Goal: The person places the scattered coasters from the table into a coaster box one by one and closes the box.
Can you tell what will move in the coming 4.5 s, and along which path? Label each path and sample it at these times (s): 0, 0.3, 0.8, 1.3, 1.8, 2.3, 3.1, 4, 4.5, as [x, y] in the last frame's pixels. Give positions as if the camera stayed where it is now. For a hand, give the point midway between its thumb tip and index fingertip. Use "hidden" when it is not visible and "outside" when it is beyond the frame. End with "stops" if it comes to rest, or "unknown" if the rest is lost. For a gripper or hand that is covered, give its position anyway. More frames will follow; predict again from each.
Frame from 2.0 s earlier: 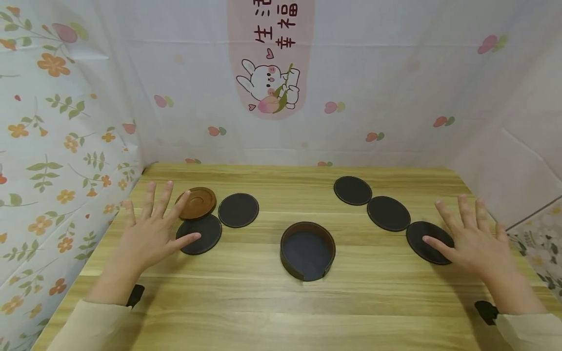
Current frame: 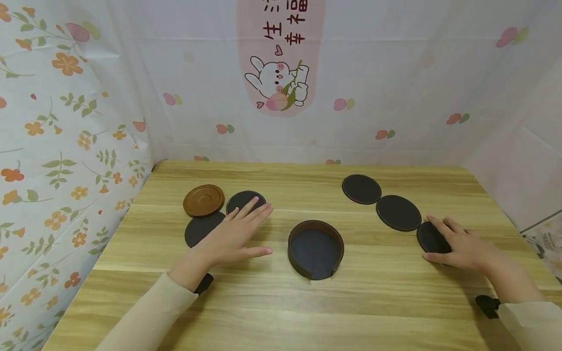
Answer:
round black coaster: [438, 243] [438, 243] [438, 245] [441, 249] [441, 249] [437, 248] [433, 247] [416, 239] [400, 235]
right hand: [430, 233] [429, 234] [431, 241] [433, 245] [432, 245] [429, 245] [426, 244] [409, 238] [394, 237]

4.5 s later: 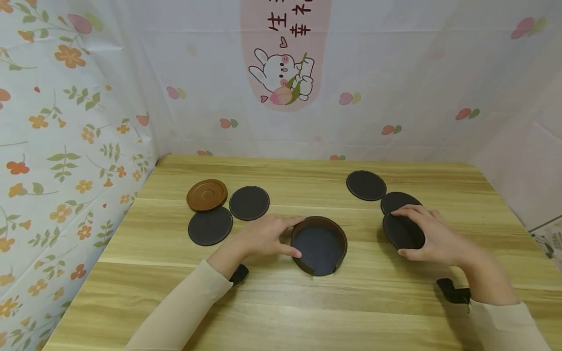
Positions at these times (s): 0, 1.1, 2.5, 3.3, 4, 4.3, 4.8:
round black coaster: [406, 233] [367, 227] [322, 241] [316, 243] stops
right hand: [399, 234] [361, 232] [317, 245] [311, 250] [309, 251] [311, 250] [322, 245]

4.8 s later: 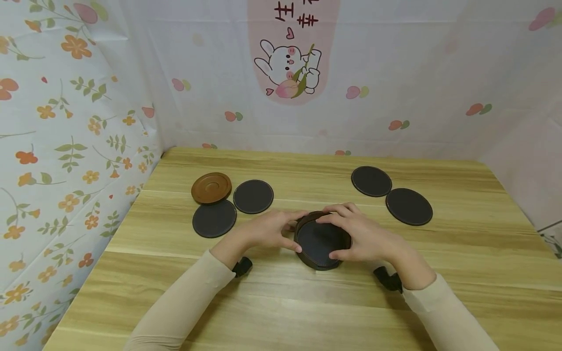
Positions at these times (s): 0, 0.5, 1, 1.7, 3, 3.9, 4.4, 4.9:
right hand: [326, 240] [347, 232] [367, 225] [395, 213] [410, 210] [406, 211] [411, 212] [416, 214]

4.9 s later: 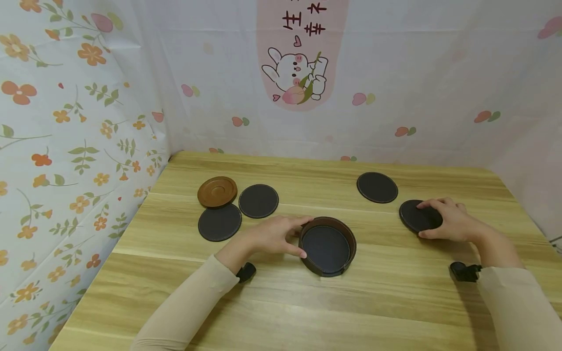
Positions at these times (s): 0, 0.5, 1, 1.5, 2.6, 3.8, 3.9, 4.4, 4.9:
round black coaster: [422, 217] [424, 219] [421, 219] [416, 218] [397, 217] [372, 218] [370, 219] [361, 226] [347, 231]
right hand: [422, 221] [424, 223] [421, 223] [416, 222] [396, 222] [372, 227] [370, 228] [361, 234] [348, 240]

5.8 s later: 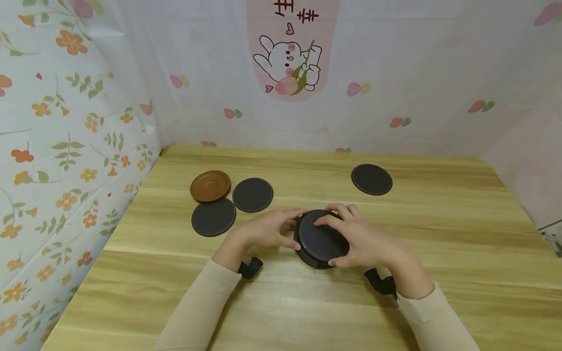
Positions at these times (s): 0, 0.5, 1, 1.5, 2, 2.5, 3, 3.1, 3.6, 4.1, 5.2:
right hand: [325, 245] [323, 245] [322, 245] [323, 241] [327, 236] [338, 226] [344, 217] [345, 215] [353, 199] [360, 189] [368, 180]

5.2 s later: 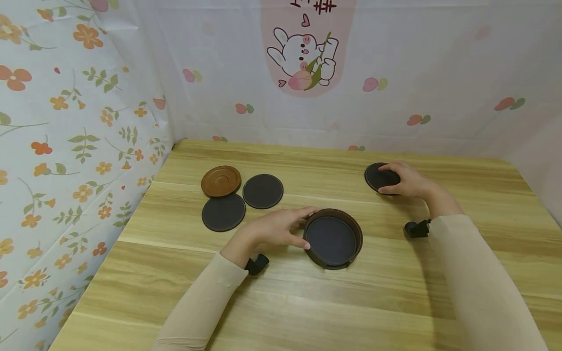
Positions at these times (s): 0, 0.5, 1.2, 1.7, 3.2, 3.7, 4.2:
round black coaster: [385, 178] [385, 179] [383, 181] [384, 184] [385, 191] [383, 193] [378, 197]
right hand: [382, 180] [382, 183] [380, 185] [382, 187] [381, 196] [379, 198] [377, 203]

